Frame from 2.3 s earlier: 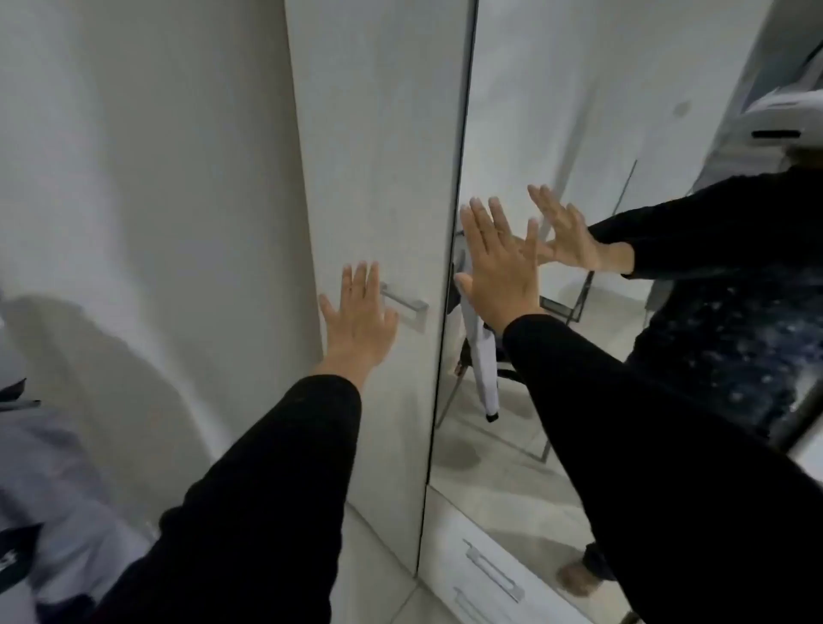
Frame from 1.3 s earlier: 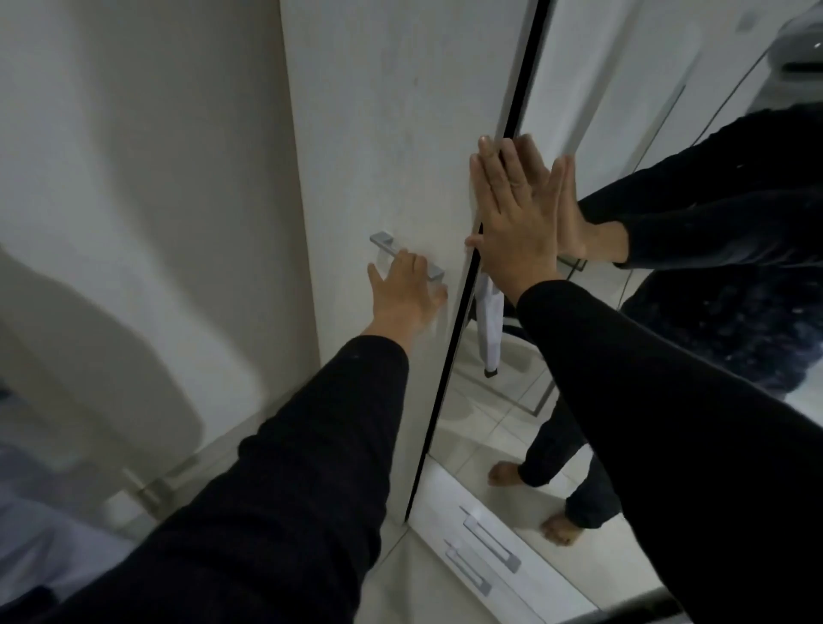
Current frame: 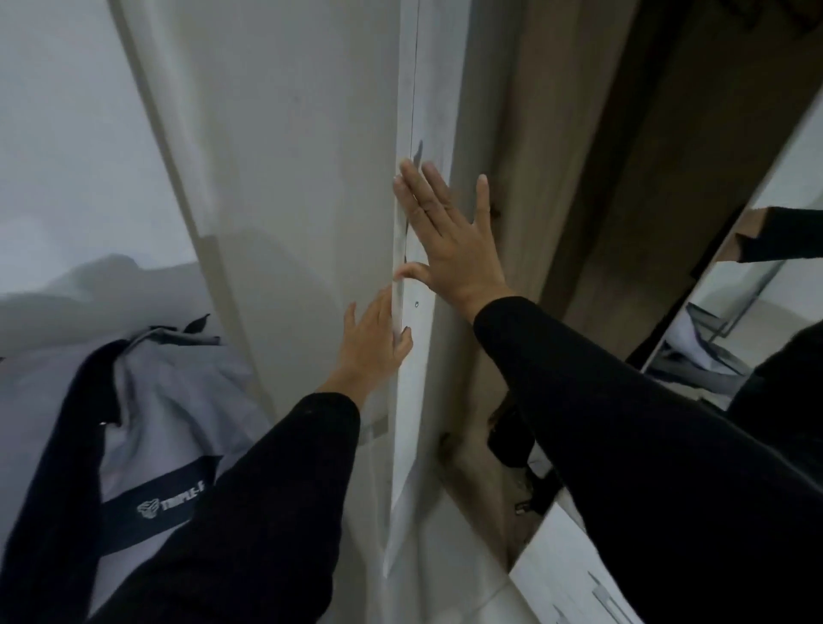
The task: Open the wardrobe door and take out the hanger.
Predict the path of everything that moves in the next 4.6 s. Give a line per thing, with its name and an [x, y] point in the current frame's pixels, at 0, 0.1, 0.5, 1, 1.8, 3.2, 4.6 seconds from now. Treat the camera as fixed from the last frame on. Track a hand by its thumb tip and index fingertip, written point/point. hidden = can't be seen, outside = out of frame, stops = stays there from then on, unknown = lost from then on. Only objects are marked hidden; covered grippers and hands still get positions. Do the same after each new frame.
white wardrobe door: [435, 277] [413, 273] [379, 211] [389, 167] [395, 162] [294, 223] [294, 223]
left hand: [407, 327]/[391, 281] [386, 320]/[361, 271] [320, 286]/[291, 236] [294, 264]/[271, 205] [307, 242]/[284, 194] outside outside
right hand: [395, 271]/[406, 175] [365, 262]/[372, 170] [309, 219]/[309, 155] [304, 188]/[289, 140] [315, 184]/[305, 142] outside outside

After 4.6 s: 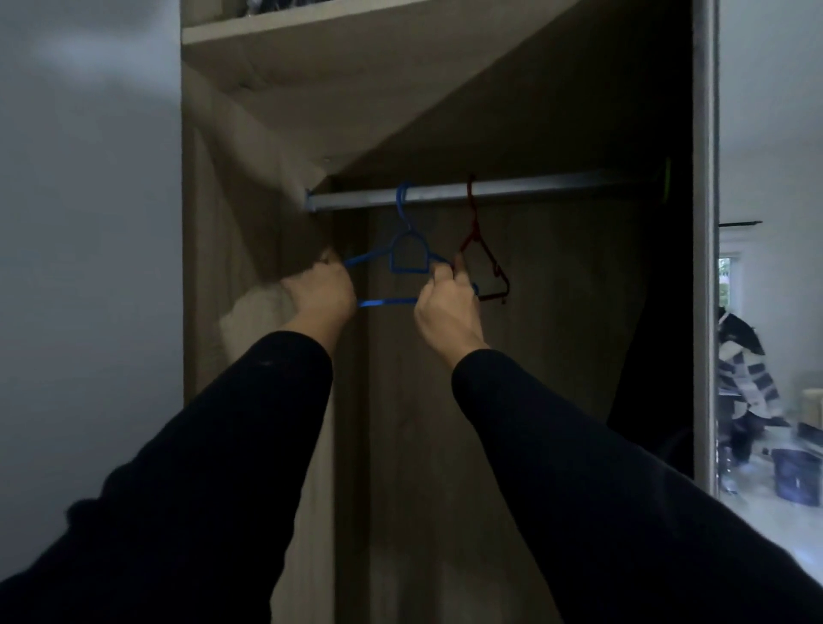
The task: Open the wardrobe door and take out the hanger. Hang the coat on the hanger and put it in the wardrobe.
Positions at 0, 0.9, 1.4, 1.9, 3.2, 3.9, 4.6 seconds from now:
blue plastic hanger: [409, 264] [395, 249] [306, 294] hidden hidden hidden hidden
left hand: [343, 287]/[330, 266] [322, 271]/[313, 267] [128, 322]/[120, 307] unknown
right hand: [434, 281]/[431, 266] [417, 295]/[440, 241] [359, 357]/[392, 281] unknown

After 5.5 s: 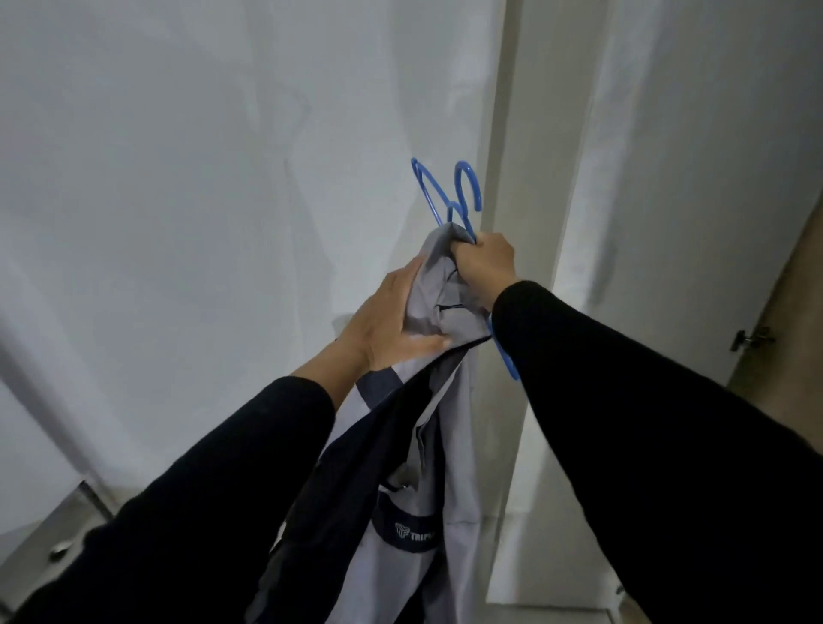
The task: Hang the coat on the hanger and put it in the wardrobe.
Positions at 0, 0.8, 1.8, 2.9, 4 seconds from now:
blue plastic hanger: [457, 221] [533, 305] [512, 321] [469, 306] [442, 324]
grey and navy jacket: [399, 450] [388, 432] [386, 404] [371, 394] [386, 412]
left hand: [455, 326]/[441, 256] [423, 266]/[405, 267] [466, 233]/[463, 240] [441, 225]/[455, 231] [390, 252]/[399, 265]
right hand: [457, 242]/[448, 251] [565, 269]/[549, 290] [544, 285]/[530, 307] [446, 339]/[441, 327] [501, 342]/[506, 340]

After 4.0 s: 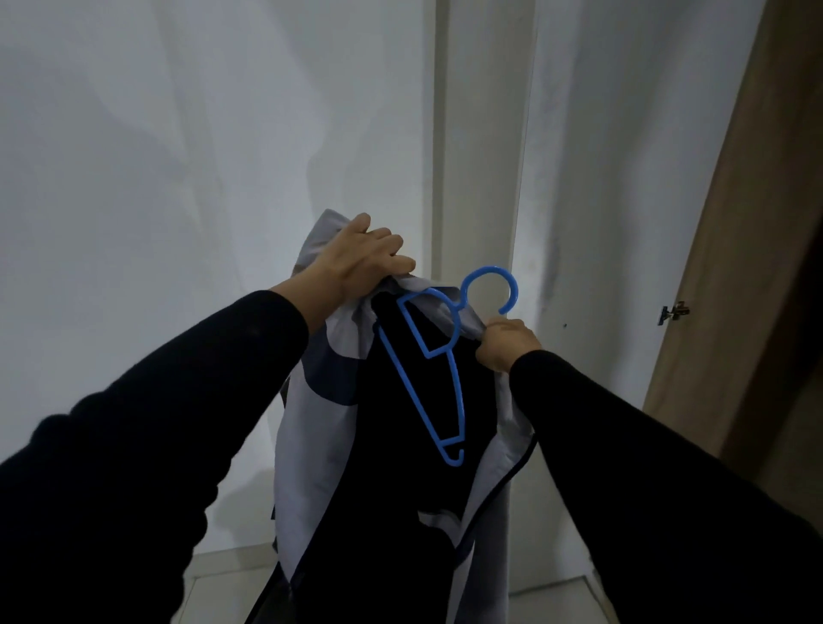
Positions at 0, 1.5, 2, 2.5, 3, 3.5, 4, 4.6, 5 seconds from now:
blue plastic hanger: [427, 337] [429, 240] [396, 228] [406, 222] [453, 227] [462, 227] [435, 239] [427, 256] [440, 259]
grey and navy jacket: [392, 437] [381, 412] [380, 411] [383, 411] [410, 413] [415, 410] [400, 420] [399, 427] [406, 419]
left hand: [366, 271]/[376, 283] [381, 208]/[372, 203] [323, 209]/[328, 210] [365, 254]/[352, 243] [338, 228]/[334, 215] [325, 251]/[307, 232] [340, 239]/[341, 228] [351, 232]/[360, 237] [360, 216]/[372, 221]
right hand: [485, 347]/[489, 344] [432, 283]/[433, 296] [457, 243]/[464, 239] [470, 215]/[474, 235] [516, 228]/[516, 242] [520, 228]/[517, 243] [491, 237]/[502, 266] [486, 252]/[498, 282] [498, 254]/[512, 284]

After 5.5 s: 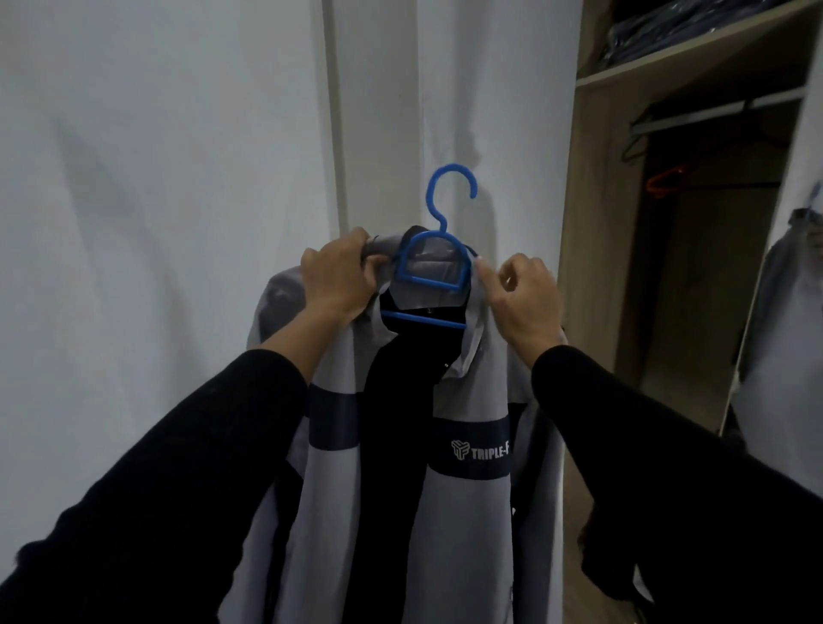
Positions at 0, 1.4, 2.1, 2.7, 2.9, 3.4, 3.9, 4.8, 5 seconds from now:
blue plastic hanger: [432, 273] [585, 224] [579, 203] [612, 173] [627, 163] [664, 154] [661, 164] [649, 161] [649, 161]
grey and navy jacket: [399, 444] [553, 338] [566, 302] [595, 259] [607, 248] [645, 240] [637, 248] [618, 286] [618, 286]
red plastic hanger: [720, 170] [720, 170] [720, 170] [720, 170] [726, 168] [736, 165] [718, 166] [628, 204] [605, 222]
left hand: [372, 248]/[363, 251] [545, 224]/[542, 222] [556, 201]/[547, 205] [589, 168]/[581, 171] [607, 156]/[598, 159] [641, 150]/[632, 152] [648, 159]/[632, 169] [621, 194]/[620, 201] [602, 202]/[599, 208]
right hand: [480, 259]/[498, 284] [583, 207]/[580, 219] [583, 195]/[592, 189] [659, 160]/[678, 151] [668, 154]/[678, 156] [686, 165]/[691, 163] [682, 163]/[683, 155] [597, 223]/[594, 222] [620, 215]/[618, 206]

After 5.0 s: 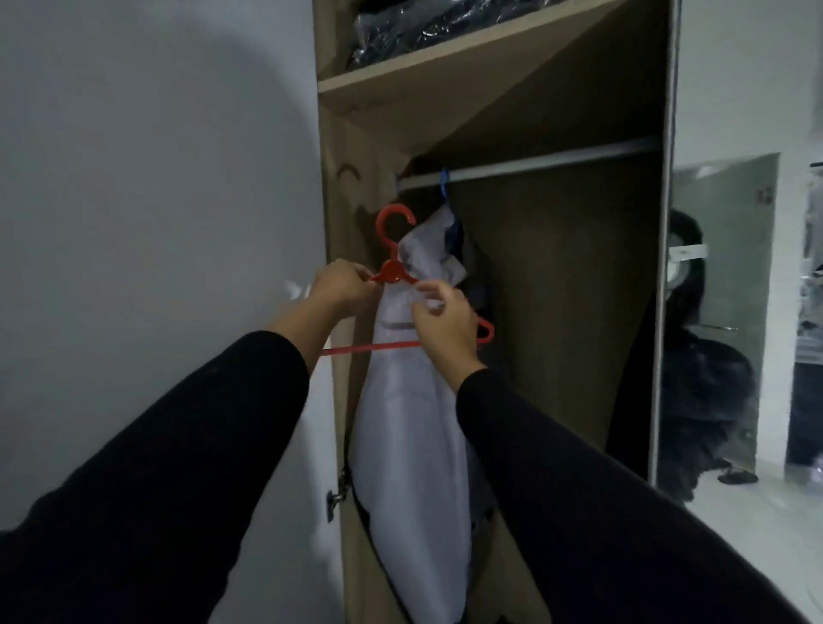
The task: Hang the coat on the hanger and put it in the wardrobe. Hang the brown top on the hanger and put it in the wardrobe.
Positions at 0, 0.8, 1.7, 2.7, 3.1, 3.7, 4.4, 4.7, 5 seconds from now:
red plastic hanger: [396, 313] [281, 589] hidden hidden hidden hidden hidden hidden hidden
left hand: [385, 278]/[381, 289] [97, 592]/[111, 586] unknown
right hand: [419, 302]/[413, 287] [363, 501]/[368, 518] unknown

